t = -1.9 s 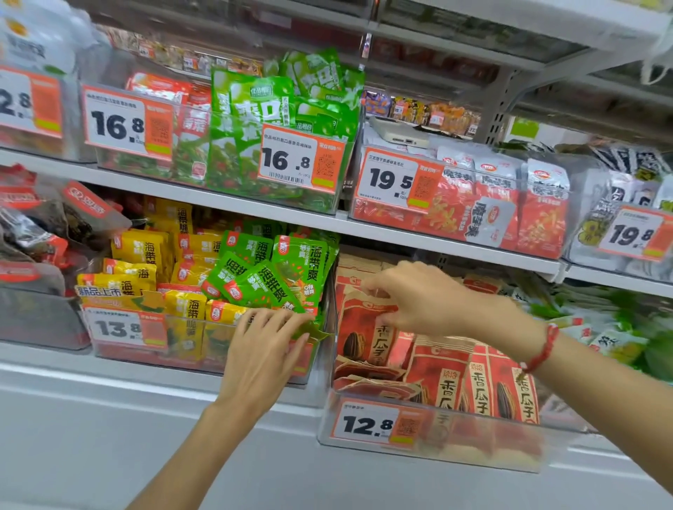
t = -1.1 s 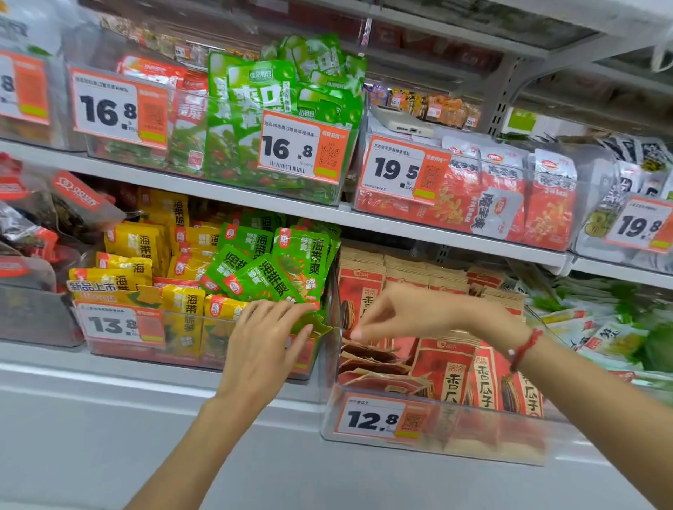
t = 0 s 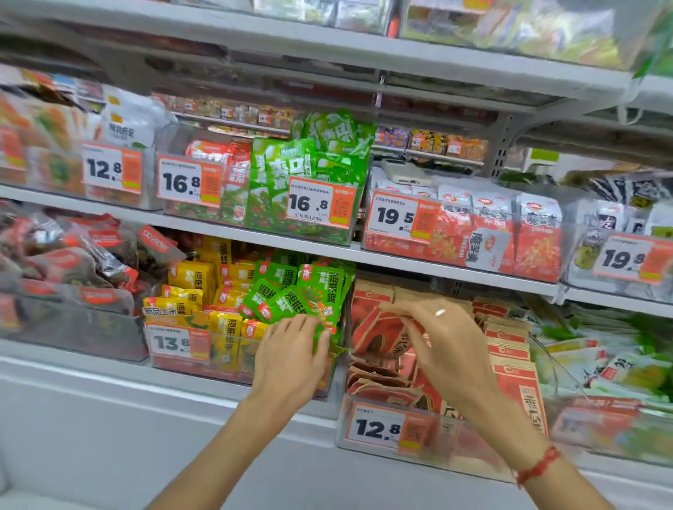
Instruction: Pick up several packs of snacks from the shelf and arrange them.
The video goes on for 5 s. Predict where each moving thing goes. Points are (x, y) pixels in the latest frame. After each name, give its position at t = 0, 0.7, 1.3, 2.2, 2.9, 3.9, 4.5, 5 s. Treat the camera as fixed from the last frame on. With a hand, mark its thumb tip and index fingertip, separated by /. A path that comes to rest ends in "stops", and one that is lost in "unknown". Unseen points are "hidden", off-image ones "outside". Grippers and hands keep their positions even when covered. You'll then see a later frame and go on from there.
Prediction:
red and tan sunflower seed packet: (383, 332) (429, 426) (394, 451) (373, 408) (402, 490) (386, 410) (378, 423) (395, 468)
left hand: (331, 323)/(327, 315) (422, 450)/(406, 404) (371, 431)/(363, 400) (349, 394)/(349, 383) (423, 485)/(421, 427) (378, 417)/(378, 394) (378, 423)/(379, 384) (416, 483)/(388, 405)
right hand: (401, 324)/(389, 306) (474, 418)/(512, 384) (423, 407)/(425, 394) (392, 465)/(396, 408) (424, 437)/(403, 425) (416, 423)/(419, 390) outside/(386, 408) (422, 415)/(404, 403)

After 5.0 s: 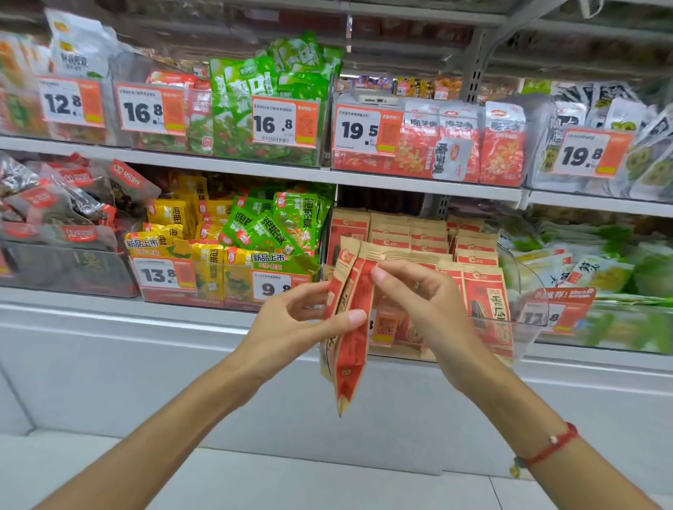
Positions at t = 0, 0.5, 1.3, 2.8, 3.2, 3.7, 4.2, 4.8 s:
red and tan sunflower seed packet: (350, 321) (325, 285) (365, 256) (371, 203) (350, 240) (347, 261) (347, 244) (345, 229)
red and tan sunflower seed packet: hidden hidden hidden hidden hidden hidden (352, 274) (345, 247)
left hand: (362, 319)/(349, 283) (343, 265)/(310, 257) (382, 269)/(385, 238) (292, 246)/(289, 250) (295, 261)/(293, 250) (296, 263)/(294, 254) stops
right hand: (371, 273)/(357, 268) (333, 312)/(337, 267) (366, 284)/(376, 249) (377, 191)/(367, 179) (346, 216)/(340, 215) (346, 245)/(336, 244) (345, 235)/(338, 219) (352, 228)/(347, 232)

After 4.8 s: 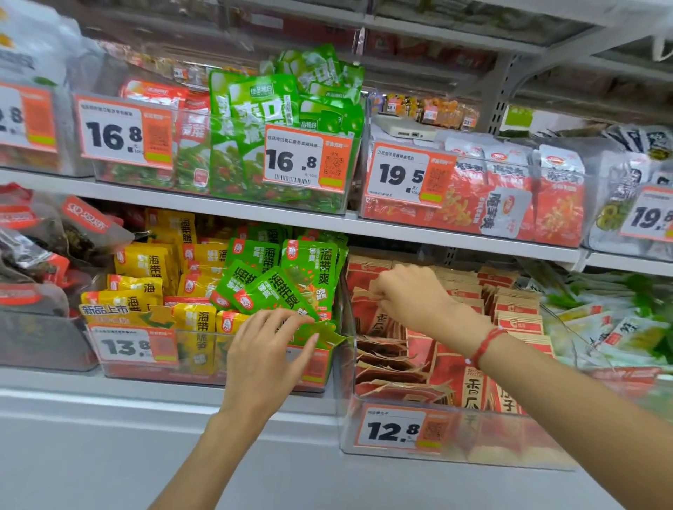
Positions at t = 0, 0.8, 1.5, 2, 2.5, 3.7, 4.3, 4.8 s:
red and tan sunflower seed packet: (373, 313) (491, 398) (480, 491) (485, 498) (486, 509) (443, 409) outside (411, 432)
left hand: (315, 335)/(308, 325) (420, 430)/(407, 343) outside/(439, 399) outside/(435, 396) outside/(461, 432) (437, 422)/(410, 393) outside/(460, 418) (467, 432)/(366, 361)
right hand: (381, 288)/(373, 291) (530, 394)/(559, 369) (479, 412)/(502, 395) (498, 413)/(513, 395) (486, 415)/(454, 393) (423, 492)/(455, 354) (517, 445)/(466, 394) outside/(432, 432)

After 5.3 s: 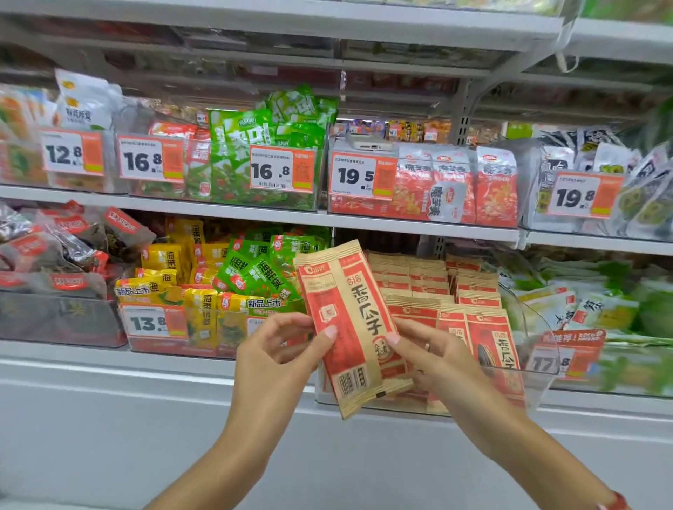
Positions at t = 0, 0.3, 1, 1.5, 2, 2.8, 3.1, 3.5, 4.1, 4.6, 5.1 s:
red and tan sunflower seed packet: (352, 326) (346, 307) (374, 321) (363, 246) (350, 270) stops
red and tan sunflower seed packet: hidden hidden hidden hidden hidden (356, 293) (347, 284) (383, 242) (370, 361) (352, 330) (341, 337)
left hand: (335, 330)/(320, 323) (357, 319)/(355, 298) (346, 311)/(352, 271) (281, 297)/(286, 300) (286, 302)/(289, 296) (295, 318)/(293, 300) (295, 316)/(292, 300) (312, 266)/(312, 250) (404, 407)/(363, 313) (331, 312)/(329, 299) (355, 322)/(325, 282)
right hand: (383, 331)/(374, 310) (366, 347)/(367, 303) (388, 310)/(392, 280) (362, 236)/(358, 213) (349, 250)/(354, 252) (358, 271)/(355, 260) (355, 263)/(353, 266) (425, 234)/(426, 224) (388, 322)/(392, 306) (361, 355)/(367, 307) (337, 369)/(344, 328)

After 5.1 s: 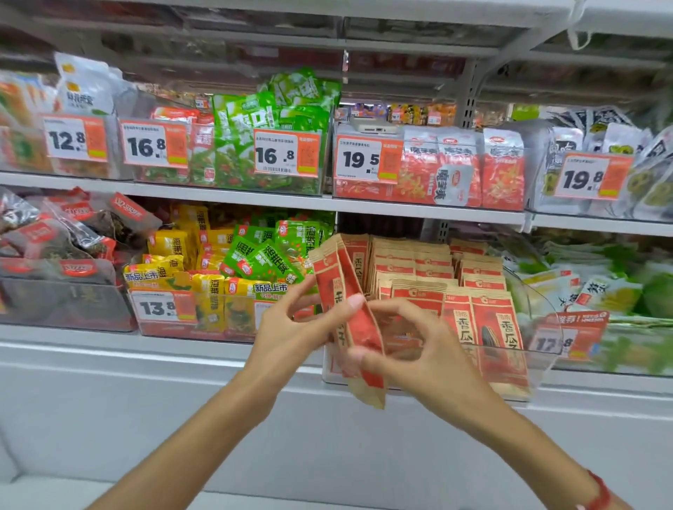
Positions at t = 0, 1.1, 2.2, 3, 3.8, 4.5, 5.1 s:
red and tan sunflower seed packet: (350, 319) (332, 296) (375, 295) (386, 342) (373, 290) (374, 279) (400, 310)
left hand: (363, 304)/(332, 266) (358, 286)/(304, 258) (372, 289)/(359, 272) (394, 348)/(395, 307) (354, 291)/(350, 273) (366, 284)/(378, 268) (370, 295)/(385, 266)
right hand: (347, 349)/(353, 310) (363, 334)/(359, 304) (367, 332)/(386, 281) (402, 307)/(384, 293) (396, 312)/(391, 284) (380, 323)/(383, 288) (411, 299)/(413, 281)

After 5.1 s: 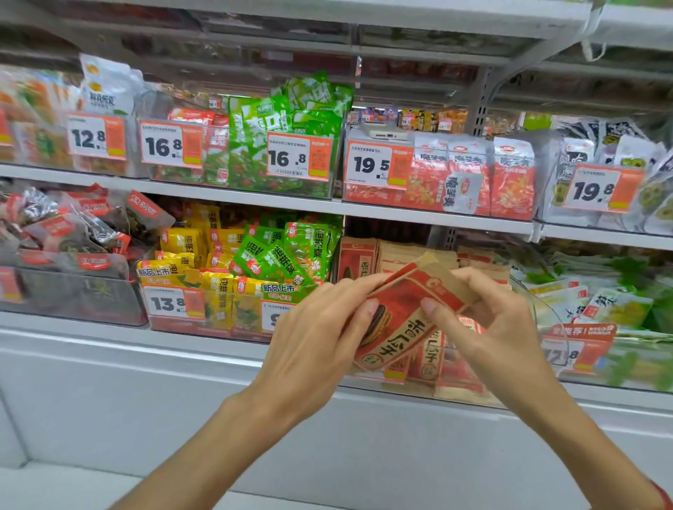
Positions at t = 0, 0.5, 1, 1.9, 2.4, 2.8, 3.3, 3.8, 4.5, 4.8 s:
red and tan sunflower seed packet: (405, 313) (401, 216) (356, 263) (355, 274) (362, 277) hidden hidden hidden hidden hidden
red and tan sunflower seed packet: hidden hidden hidden hidden (356, 296) (357, 283) (348, 265) (396, 256) (412, 316) (392, 349)
left hand: (376, 298)/(391, 270) (302, 288)/(306, 275) (306, 293)/(312, 278) (306, 293)/(312, 278) (306, 293)/(312, 277) (306, 294)/(312, 278) (306, 294)/(312, 280) (362, 272)/(332, 224) (384, 330)/(369, 313) (361, 335)/(362, 325)
right hand: (416, 303)/(418, 286) (427, 204)/(424, 182) (364, 247)/(353, 244) (347, 266)/(341, 260) (331, 252)/(348, 246) (355, 284)/(347, 272) (365, 246)/(343, 246) (442, 239)/(436, 216) (428, 298)/(434, 269) (408, 317)/(412, 304)

